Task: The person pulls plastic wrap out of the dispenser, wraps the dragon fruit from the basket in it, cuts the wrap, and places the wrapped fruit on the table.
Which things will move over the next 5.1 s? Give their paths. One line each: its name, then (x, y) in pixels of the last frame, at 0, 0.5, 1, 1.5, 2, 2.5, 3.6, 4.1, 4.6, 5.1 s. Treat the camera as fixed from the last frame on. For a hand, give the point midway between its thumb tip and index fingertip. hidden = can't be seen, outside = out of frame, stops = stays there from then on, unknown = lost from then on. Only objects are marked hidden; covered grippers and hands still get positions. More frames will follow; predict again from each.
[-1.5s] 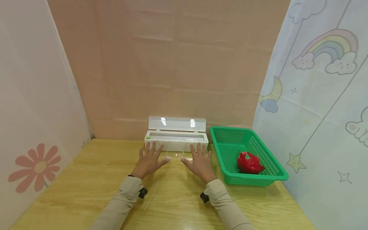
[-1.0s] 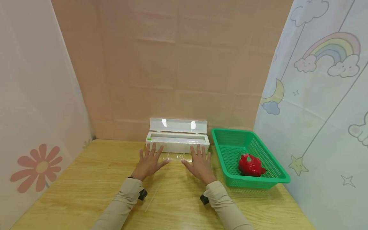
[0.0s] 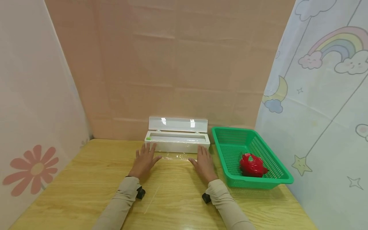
clear plastic wrap sheet: (177, 153) (177, 153) (177, 153) (177, 153) (177, 153) (177, 152) (174, 146) (174, 144) (174, 140) (175, 135)
left hand: (159, 152) (152, 150) (152, 152) (153, 156) (153, 155) (153, 153) (147, 149) (148, 145) (147, 139) (147, 131)
right hand: (197, 153) (200, 153) (202, 155) (203, 158) (206, 158) (207, 160) (206, 153) (205, 145) (207, 141) (207, 134)

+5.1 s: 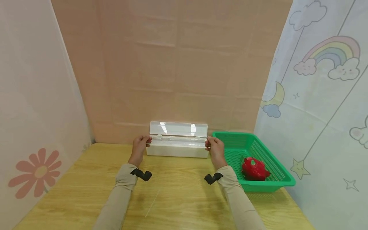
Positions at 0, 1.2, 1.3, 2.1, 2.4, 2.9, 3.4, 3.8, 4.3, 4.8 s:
clear plastic wrap sheet: (178, 141) (179, 139) (179, 138) (179, 135) (179, 134) (179, 135) (179, 136) (179, 140) (179, 145) (178, 154)
left hand: (151, 137) (150, 133) (150, 133) (149, 129) (148, 129) (148, 128) (146, 129) (144, 136) (142, 146) (140, 161)
right hand: (210, 139) (213, 135) (213, 134) (215, 132) (215, 131) (217, 131) (218, 133) (218, 139) (220, 149) (219, 168)

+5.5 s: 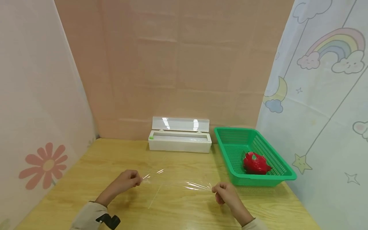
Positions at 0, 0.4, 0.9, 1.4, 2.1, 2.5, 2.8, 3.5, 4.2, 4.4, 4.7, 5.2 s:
left hand: (142, 183) (142, 190) (143, 192) (143, 193) (148, 184) (165, 175) (174, 171) (186, 168) (190, 167) (190, 167) (192, 167) (196, 167)
right hand: (217, 194) (215, 201) (213, 201) (215, 204) (213, 195) (211, 181) (217, 173) (236, 157) (246, 154) (248, 154) (251, 155) (256, 156)

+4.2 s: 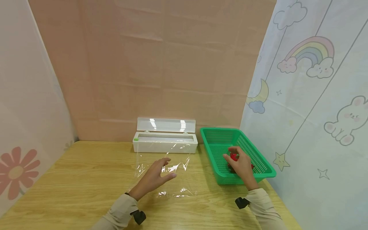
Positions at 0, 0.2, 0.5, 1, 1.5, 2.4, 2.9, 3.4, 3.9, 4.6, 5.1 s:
red dragon fruit: (239, 163) (239, 163) (239, 163) (239, 163) (239, 163) (239, 162) (238, 162) (236, 159) (233, 149) (223, 145) (209, 148)
left hand: (176, 168) (177, 169) (178, 168) (183, 168) (187, 168) (196, 168) (200, 167) (202, 168) (200, 166) (189, 167) (180, 168)
right hand: (230, 154) (232, 154) (235, 154) (240, 156) (243, 156) (241, 160) (240, 162) (239, 159) (238, 149) (227, 143) (212, 148)

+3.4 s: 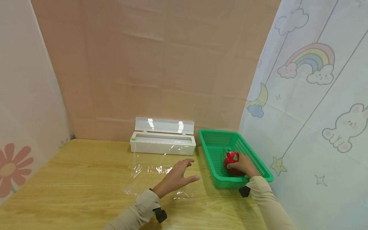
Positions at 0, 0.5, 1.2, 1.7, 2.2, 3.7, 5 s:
red dragon fruit: (235, 162) (232, 152) (221, 147) (208, 150) (192, 162) (169, 178) (170, 173)
left hand: (200, 170) (198, 169) (187, 169) (177, 170) (169, 172) (147, 180) (141, 182)
right hand: (237, 162) (236, 152) (225, 146) (211, 151) (196, 162) (172, 176) (174, 172)

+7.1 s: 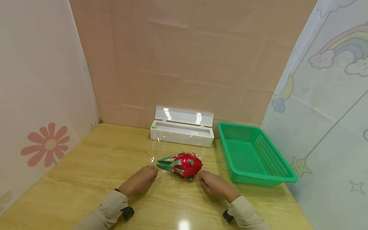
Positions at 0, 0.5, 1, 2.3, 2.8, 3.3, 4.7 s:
clear plastic wrap sheet: (179, 158) (179, 157) (179, 157) (181, 153) (182, 151) (182, 150) (180, 147)
red dragon fruit: (186, 165) (186, 165) (186, 165) (186, 163) (186, 158) (187, 156) (187, 154)
left hand: (157, 180) (160, 175) (162, 176) (168, 161) (170, 152) (172, 152) (189, 156)
right hand: (204, 185) (204, 181) (204, 182) (203, 168) (203, 160) (204, 157) (201, 151)

